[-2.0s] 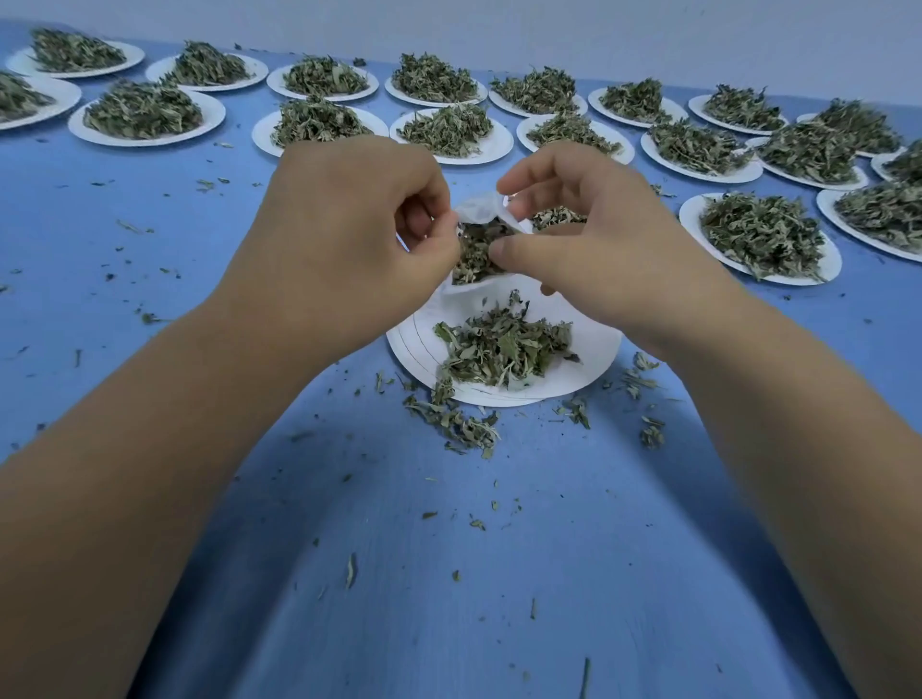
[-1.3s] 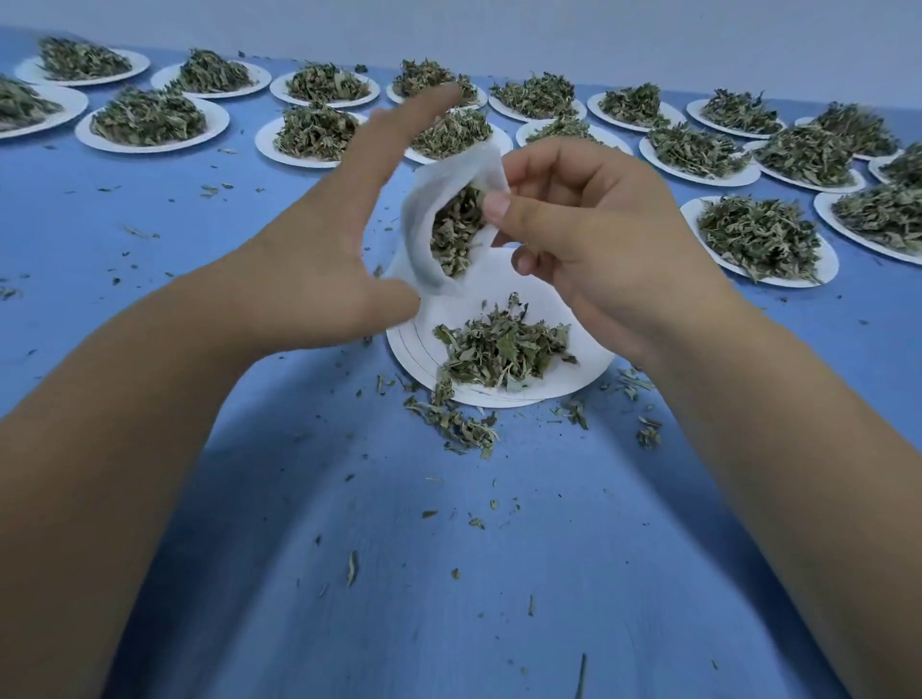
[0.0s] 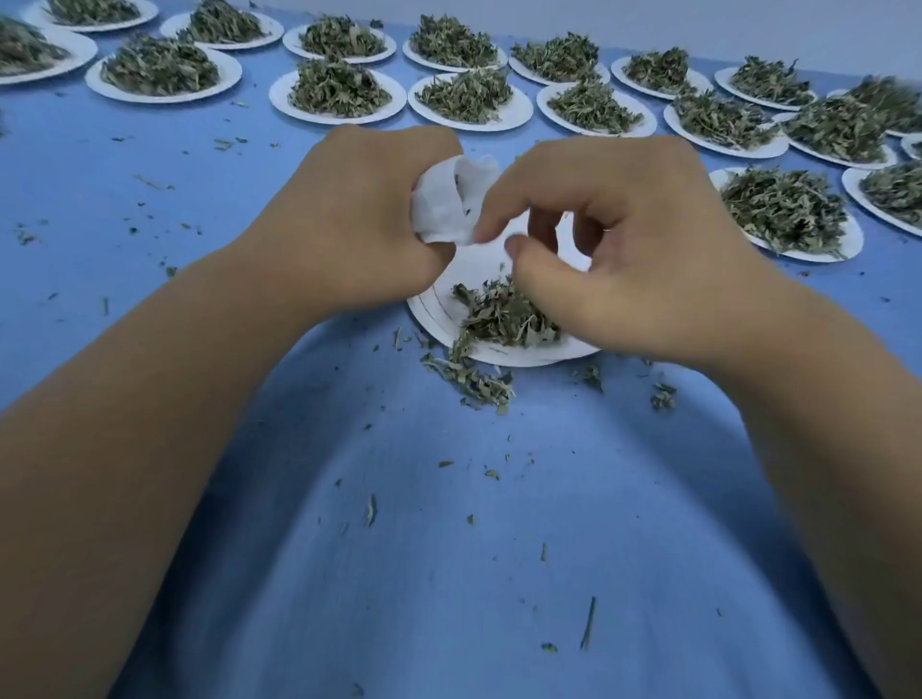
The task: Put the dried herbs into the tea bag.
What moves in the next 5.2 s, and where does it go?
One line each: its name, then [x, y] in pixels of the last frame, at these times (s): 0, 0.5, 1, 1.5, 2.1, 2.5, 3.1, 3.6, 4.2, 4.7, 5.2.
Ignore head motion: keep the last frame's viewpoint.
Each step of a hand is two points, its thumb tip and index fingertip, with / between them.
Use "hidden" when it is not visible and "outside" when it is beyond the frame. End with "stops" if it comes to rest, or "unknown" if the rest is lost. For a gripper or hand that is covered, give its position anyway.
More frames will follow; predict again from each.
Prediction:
white tea bag: [449, 199] [461, 210] [461, 216] [449, 207] [452, 179] [462, 217] [457, 217] [470, 202] [459, 188] [458, 216] [467, 230]
pile of dried herbs: [507, 313] [507, 313] [507, 313] [507, 313] [507, 313] [483, 315] [527, 294] [520, 145] [500, 151] [497, 212] [484, 202]
small clump of dried herbs: [471, 379] [490, 383] [509, 387] hidden hidden hidden hidden hidden hidden hidden hidden
left hand: [442, 217]/[445, 215] [441, 238]/[437, 222] [439, 248]/[442, 232] [455, 236]/[448, 208] [448, 211]/[445, 182] [439, 243]/[435, 227] [446, 243]/[430, 232] [460, 225]/[444, 211] [460, 222]/[434, 201] [458, 240]/[440, 219] [467, 244]/[474, 209]
right hand: [516, 252]/[476, 248] [518, 420]/[397, 387] [507, 383]/[483, 398] [478, 202]/[469, 190] [536, 195]/[487, 207] [435, 320]/[466, 294] [495, 284]/[534, 316] [554, 100]/[568, 124] [488, 154]/[500, 149] [510, 206]/[478, 205] [476, 224]/[480, 214]

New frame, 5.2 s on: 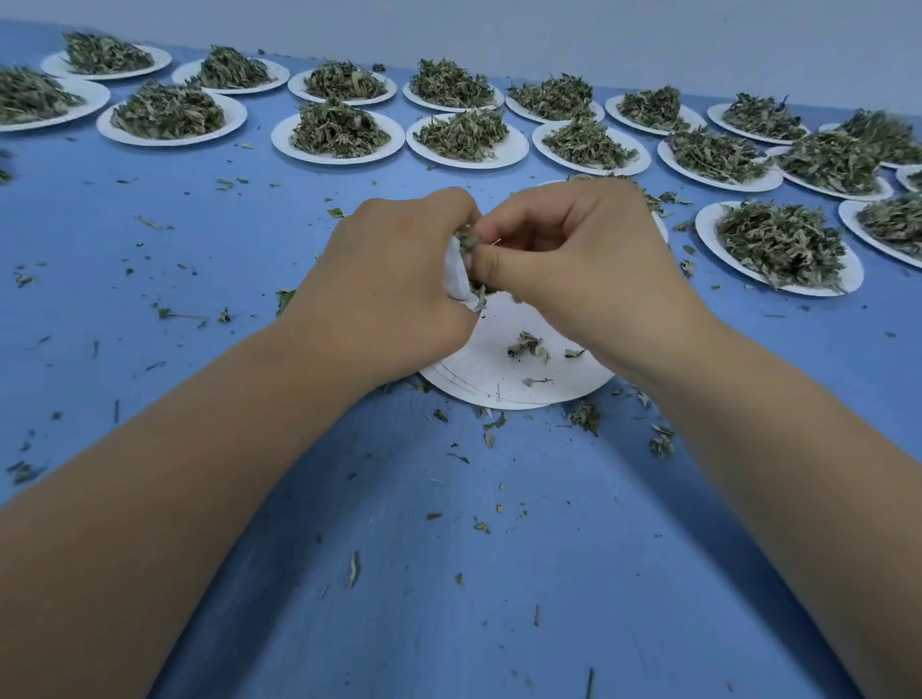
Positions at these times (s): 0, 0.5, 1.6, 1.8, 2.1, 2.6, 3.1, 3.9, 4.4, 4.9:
white tea bag: [458, 271] [468, 286] [512, 208] [516, 209] [533, 212] [512, 213] [542, 226] [439, 196] [453, 210] [453, 211]
pile of dried herbs: [471, 248] [483, 265] [498, 255] [497, 259] [505, 249] [518, 231] hidden hidden hidden hidden
left hand: [458, 285]/[465, 250] [462, 290]/[506, 193] [481, 225]/[492, 227] [493, 232]/[490, 225] [508, 238]/[511, 231] [480, 216]/[483, 209] [497, 239]/[525, 208] [454, 265]/[420, 177] [469, 252]/[430, 208] [479, 259]/[450, 214]
right hand: [466, 266]/[470, 256] [474, 288]/[496, 253] [499, 228]/[512, 211] [498, 219]/[519, 207] [533, 237]/[562, 231] [500, 236]/[517, 204] [519, 238]/[542, 221] [557, 162]/[536, 178] [505, 186]/[531, 282] [496, 196]/[512, 290]

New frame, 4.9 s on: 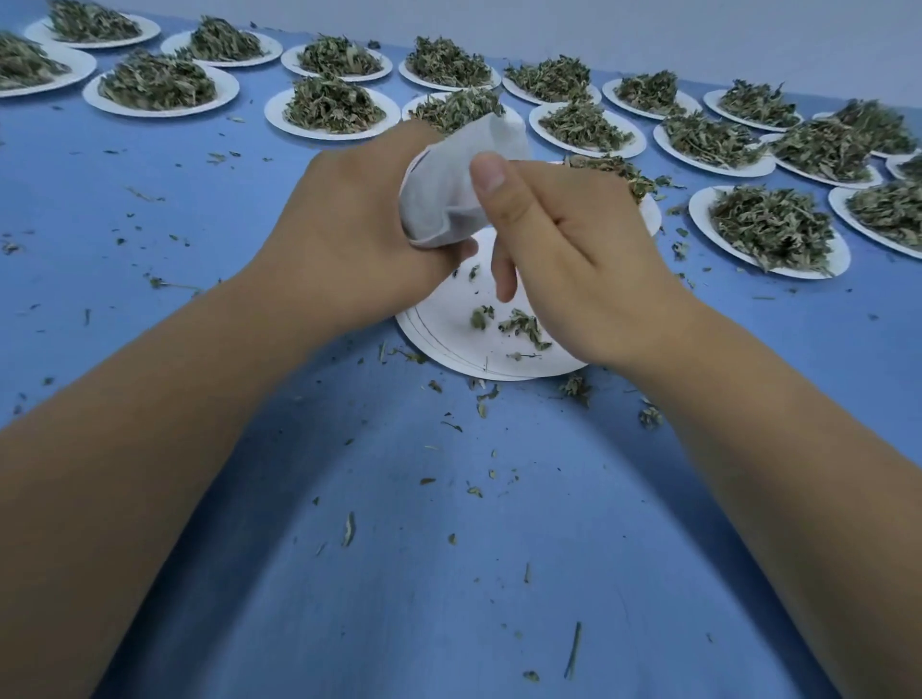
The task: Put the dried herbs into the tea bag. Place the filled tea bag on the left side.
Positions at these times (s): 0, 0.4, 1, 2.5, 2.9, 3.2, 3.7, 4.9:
white tea bag: [449, 180] [420, 165] [449, 207] [452, 185] [441, 169] [425, 144] [357, 99] outside
dried herb scraps: [519, 326] [519, 326] [514, 341] [510, 147] hidden hidden hidden hidden
left hand: [474, 231]/[446, 184] [423, 215]/[391, 171] [444, 259]/[417, 218] [431, 226]/[409, 203] [436, 212]/[398, 206] [452, 191]/[418, 166] [414, 131]/[387, 106] outside
right hand: [492, 163]/[507, 261] [506, 234]/[518, 268] [483, 343]/[493, 329] [558, 33]/[514, 74] outside [496, 30]/outside outside/[328, 54] outside

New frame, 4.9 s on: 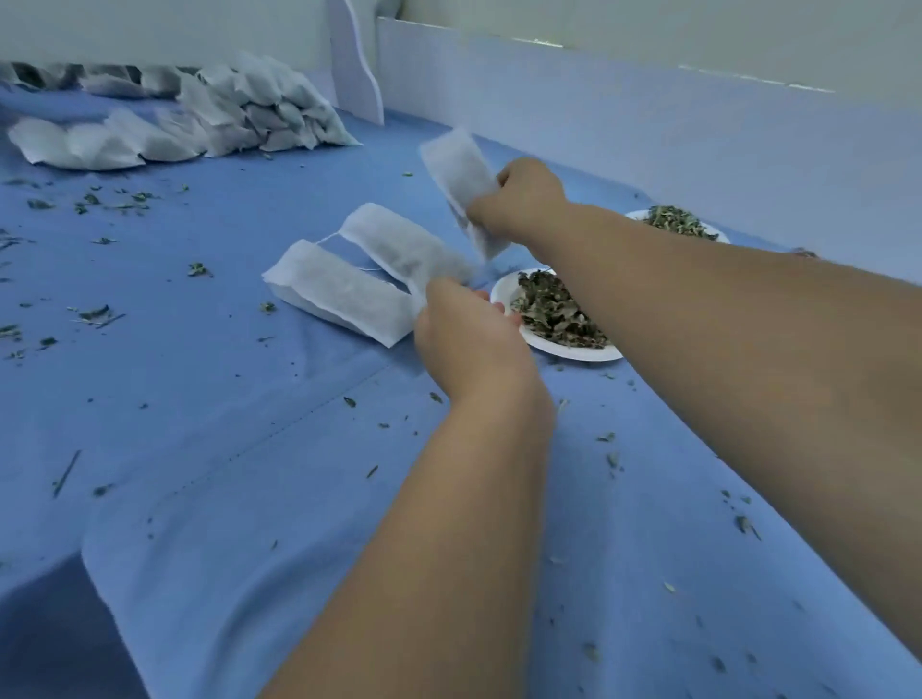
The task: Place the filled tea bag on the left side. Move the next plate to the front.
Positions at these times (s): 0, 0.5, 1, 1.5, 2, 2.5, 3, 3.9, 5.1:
white tea bag: [464, 184] [452, 225] stops
paper plate of dried herbs: [562, 314] [585, 324] [605, 333] outside hidden hidden hidden hidden hidden
right hand: [470, 210]/[492, 202] [598, 236]/[617, 262] [669, 290]/[661, 299] outside unknown

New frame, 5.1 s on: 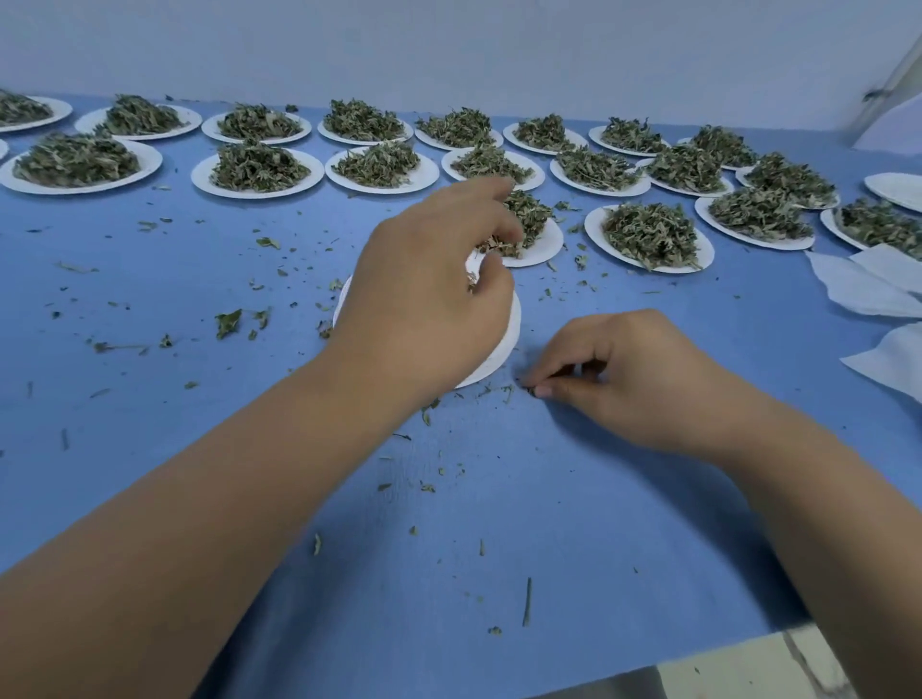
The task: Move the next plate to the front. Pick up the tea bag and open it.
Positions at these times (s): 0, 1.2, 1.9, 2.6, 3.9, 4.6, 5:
white tea bag: [890, 360] outside [624, 153] [39, 101] [46, 112] [72, 141] [81, 154]
left hand: [486, 251]/[518, 237] [767, 364]/[796, 344] [538, 240]/[522, 190] [138, 113]/[116, 91] [251, 267]/[127, 31] [265, 234]/[227, 137] [246, 233]/[232, 189]
right hand: [540, 388]/[525, 389] [848, 372]/[842, 404] [622, 166]/[628, 141] [170, 152]/[117, 92] [293, 216]/[218, 232] [237, 210]/[172, 233] [231, 219]/[204, 227]

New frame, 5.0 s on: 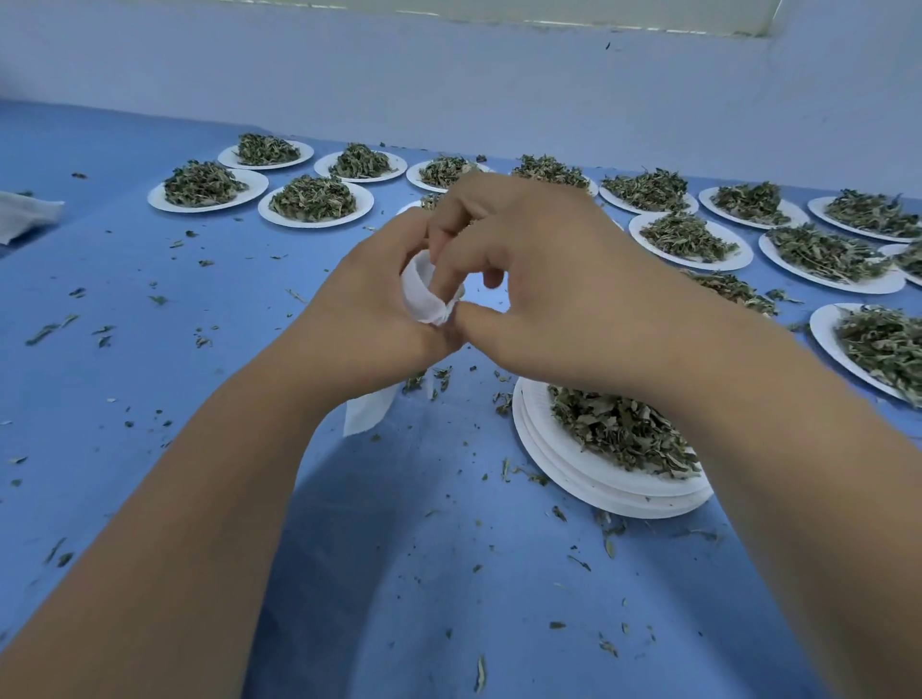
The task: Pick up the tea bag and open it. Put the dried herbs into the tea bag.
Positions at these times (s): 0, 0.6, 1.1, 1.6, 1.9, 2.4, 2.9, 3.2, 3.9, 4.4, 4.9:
white tea bag: [425, 293] [450, 284] [470, 305] [523, 341] [563, 327] [588, 360] [594, 362] [593, 363] [611, 377] [619, 383] [609, 312]
handful of dried herbs: hidden hidden hidden [633, 392] [669, 350] [661, 358] [652, 347] [638, 344] hidden hidden [648, 299]
left hand: [468, 312]/[463, 266] [459, 321]/[462, 280] [481, 315]/[503, 287] [497, 358]/[542, 306] [519, 330]/[571, 288] [546, 368]/[590, 321] [572, 373]/[616, 301] [572, 375]/[615, 310] [586, 376]/[661, 277] [606, 373]/[731, 237] [644, 382]/[639, 225]
right hand: [462, 300]/[435, 303] [457, 322]/[446, 333] [468, 343]/[486, 352] [610, 427]/[585, 368] [646, 364]/[632, 340] [642, 374]/[634, 335] [628, 367]/[613, 329] [637, 360]/[629, 336] [628, 362]/[610, 352] [610, 347]/[638, 306] [648, 289]/[643, 266]

